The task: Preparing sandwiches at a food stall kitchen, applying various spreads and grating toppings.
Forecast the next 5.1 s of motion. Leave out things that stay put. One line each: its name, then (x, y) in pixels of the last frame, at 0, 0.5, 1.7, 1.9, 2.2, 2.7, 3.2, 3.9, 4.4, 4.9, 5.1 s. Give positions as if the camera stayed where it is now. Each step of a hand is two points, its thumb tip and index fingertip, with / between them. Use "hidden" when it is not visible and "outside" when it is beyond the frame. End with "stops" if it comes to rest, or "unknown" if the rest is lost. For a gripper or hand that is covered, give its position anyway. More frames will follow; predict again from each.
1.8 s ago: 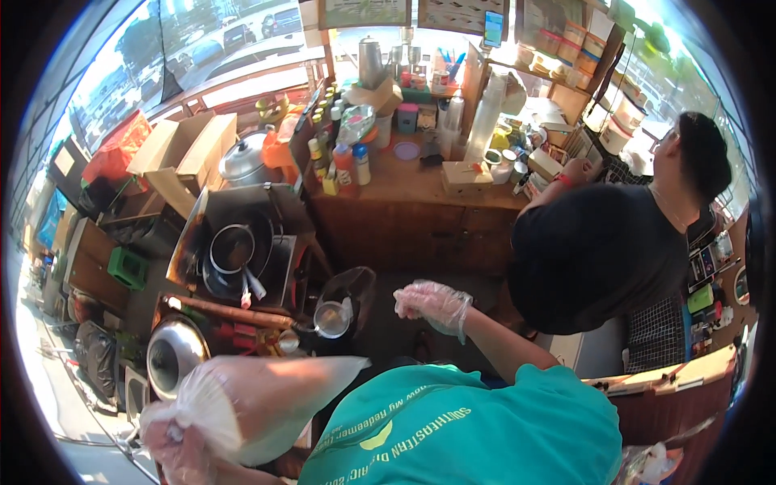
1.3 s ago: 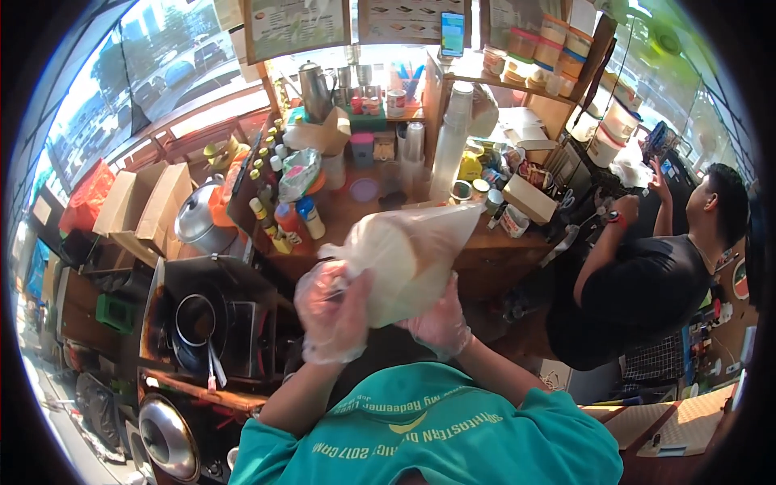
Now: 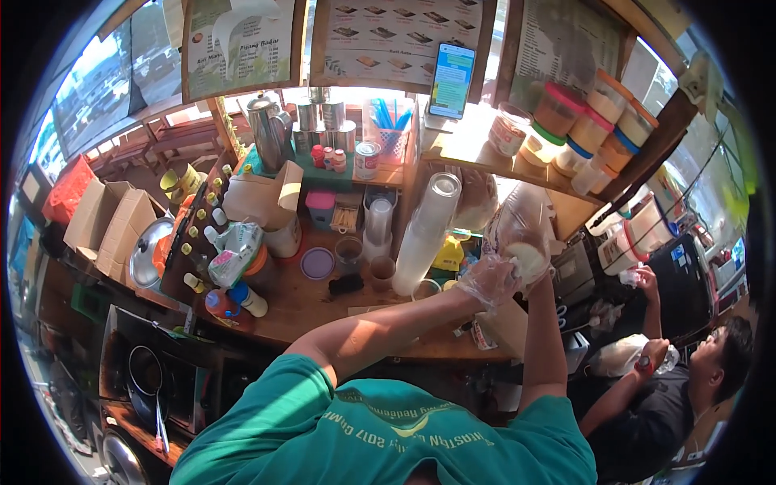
plastic bag of sliced bread: (524, 233) (520, 214) (496, 204) (496, 204) (496, 204) (496, 204) (496, 204) hidden hidden hidden hidden
left hand: (518, 279)/(509, 273) (524, 262)/(520, 252) (343, 417)/(333, 374) (270, 465)/(243, 416) outside outside outside outside outside outside outside
right hand: (537, 229)/(520, 217) (517, 212)/(515, 195) (428, 322)/(428, 316) (347, 401)/(351, 398) (317, 435)/(322, 431) (430, 347)/(441, 337) (461, 316)/(457, 314) (316, 391)/(314, 385) outside outside outside

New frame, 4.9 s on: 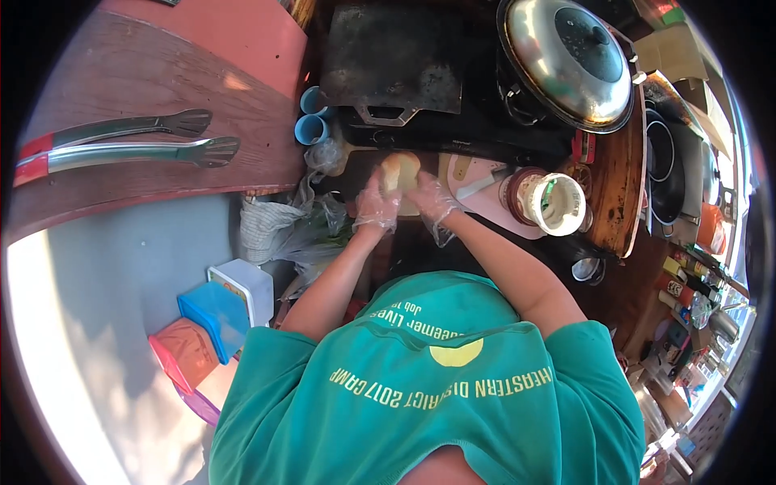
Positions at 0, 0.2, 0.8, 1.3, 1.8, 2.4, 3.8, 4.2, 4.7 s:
plain white bread slice: (393, 173) (408, 176) (385, 186) stops
white bread slice: (409, 172) (432, 183) (421, 186) stops
white tub with green utensil: (554, 204) (554, 204) (554, 204) (552, 203) (577, 236) (617, 331) (656, 328) stops
small red spatula: hidden hidden hidden hidden hidden hidden hidden (554, 164) (554, 181)
left hand: (397, 192)/(379, 169) (402, 197)/(395, 169) (368, 187)/(353, 169) (535, 196)/(526, 173) (551, 219)/(555, 200) (610, 293)/(619, 275) (572, 193)/(567, 180) (540, 183)/(539, 178) (529, 188)/(528, 184)
right hand: (403, 194)/(412, 178) (421, 206)/(421, 192) (448, 219)/(445, 206) (536, 238)/(540, 226) (575, 266)/(566, 260) (620, 358)/(621, 344) (643, 333)/(636, 325) (642, 312)/(636, 304) (669, 303)/(656, 306)

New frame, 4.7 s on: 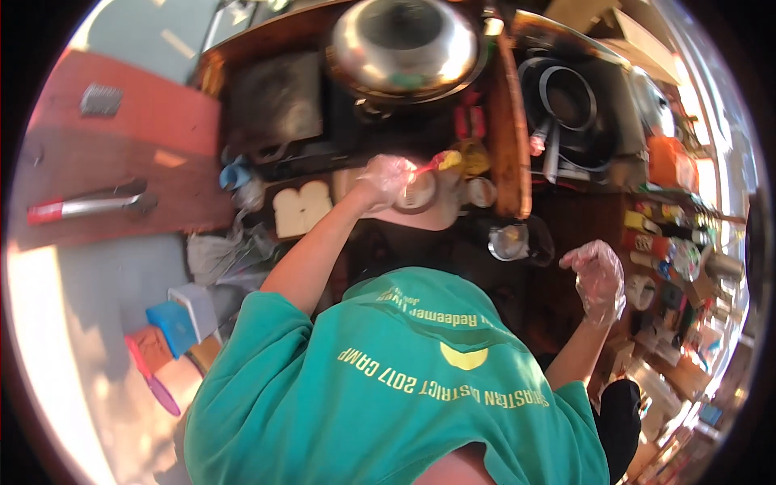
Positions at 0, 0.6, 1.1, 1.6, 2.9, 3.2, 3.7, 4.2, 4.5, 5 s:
small red spatula: (433, 165) (305, 216) (310, 214) (302, 194) (302, 218) (315, 226) (306, 227) (463, 157) hidden hidden
left hand: (404, 179)/(407, 176) (289, 226)/(294, 224) (291, 219)/(299, 217) (292, 201)/(303, 194) (287, 214)/(292, 215) (294, 226)/(300, 226) (292, 237)/(298, 233) (446, 177)/(447, 166) (459, 183)/(460, 175) (236, 397)/(215, 403)
right hand: (602, 249)/(584, 258) (352, 227)/(344, 230) (359, 228)/(353, 228) (355, 230)/(352, 227) (357, 230)/(356, 226) (359, 230)/(355, 226) (352, 234)/(350, 229) (428, 271)/(424, 265) (470, 263)/(458, 259) (401, 256)/(393, 259)

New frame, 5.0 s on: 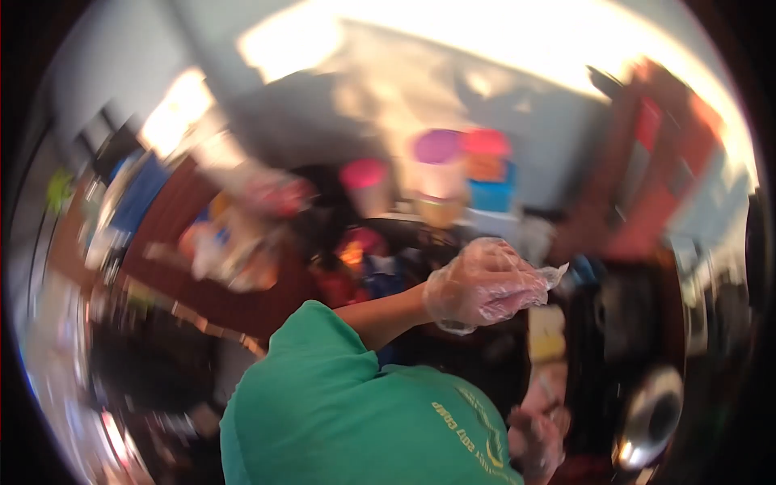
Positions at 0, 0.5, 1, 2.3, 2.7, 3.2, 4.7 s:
square container of orange spread: (485, 160) (485, 160) (494, 168) (510, 164) (516, 315) (523, 404) (566, 422)
pink square lid: (485, 142) (485, 142) hidden (512, 139) (520, 292) (546, 383) hidden
left hand: (520, 306)/(539, 295) (211, 224)/(213, 217) (508, 159)/(493, 140) (508, 164)/(499, 141) (504, 319)/(539, 291) (532, 406)/(565, 386) (578, 415)/(578, 414)
right hand: (535, 425)/(524, 416) (511, 310)/(498, 310) (489, 226)/(488, 223) (501, 229)/(503, 219) (541, 314)/(531, 286) (538, 415)/(534, 389) (558, 445)/(554, 438)

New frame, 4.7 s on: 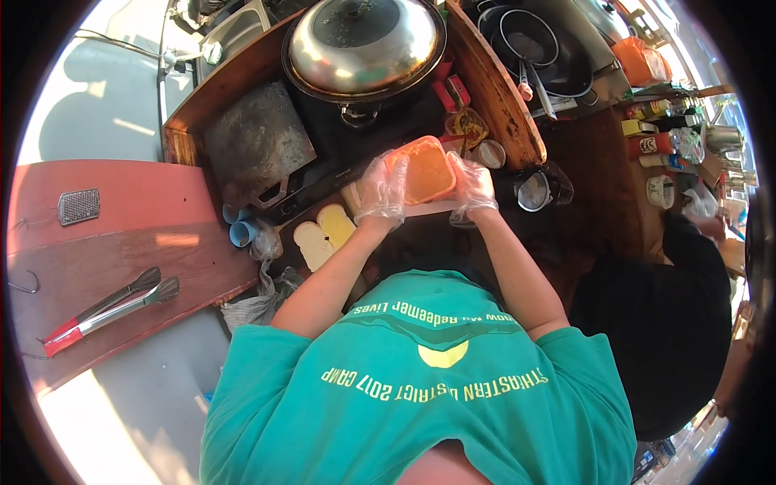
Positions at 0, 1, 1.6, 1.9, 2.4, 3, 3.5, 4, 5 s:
small red spatula: hidden hidden (467, 110) (456, 123) hidden hidden (475, 133) (484, 127) (392, 161)
metal spoon: hidden hidden hidden hidden hidden (482, 159) (490, 142) (506, 135) (418, 142)
left hand: (406, 162)/(402, 155) (467, 143)/(463, 140) (445, 117)/(438, 116) (411, 146)/(428, 122) (436, 137)/(438, 127) (426, 124)/(424, 124) (437, 139)/(441, 134) (431, 162)/(446, 137) (350, 203)/(358, 178)
right hand: (450, 155)/(440, 159) (446, 150)/(439, 149) (446, 143)/(440, 141) (461, 172)/(452, 162) (474, 174)/(466, 164) (480, 191)/(471, 174) (491, 162)/(493, 167) (504, 174)/(504, 176) (452, 172)/(458, 183)

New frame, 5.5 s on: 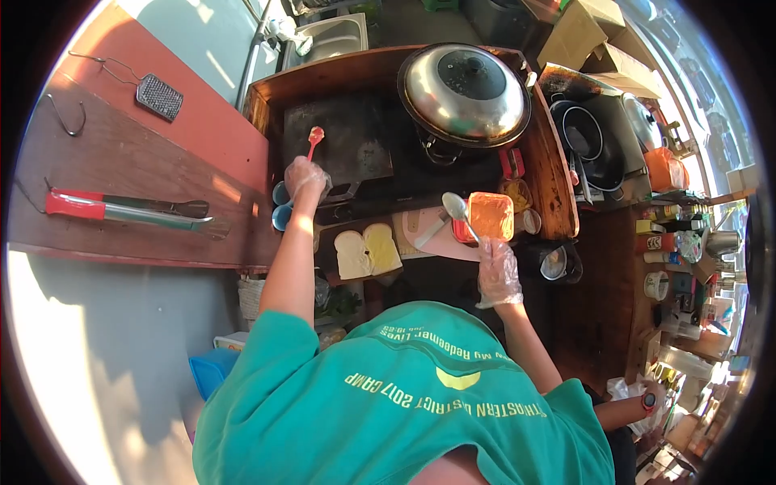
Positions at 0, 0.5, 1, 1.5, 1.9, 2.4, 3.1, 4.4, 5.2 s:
small red spatula: (313, 143) (340, 136) (323, 135) (297, 155) (514, 189) (514, 185) (514, 179) hidden hidden
square container of orange spread: (490, 217) (490, 217) (490, 217) (490, 217) (490, 217) (490, 217) (489, 217) (500, 198) (525, 194)
metal spoon: (462, 216) (462, 237) (473, 229) (523, 200) (578, 205) (545, 193) hidden (494, 211) (519, 206)
left hand: (313, 164)/(312, 165) (332, 153)/(331, 153) (313, 156)/(311, 157) (298, 177)/(298, 179) (484, 193)/(482, 192) (548, 229)/(544, 224) (473, 230)/(471, 224) (478, 238)/(480, 229) (493, 221)/(494, 215)
right hand: (486, 243)/(486, 249) (482, 261)/(481, 274) (498, 258)/(494, 271) (538, 232)/(530, 248) (577, 232)/(570, 248) (546, 234)/(537, 247) (480, 245)/(498, 189) (480, 220)/(507, 171) (500, 212)/(528, 164)

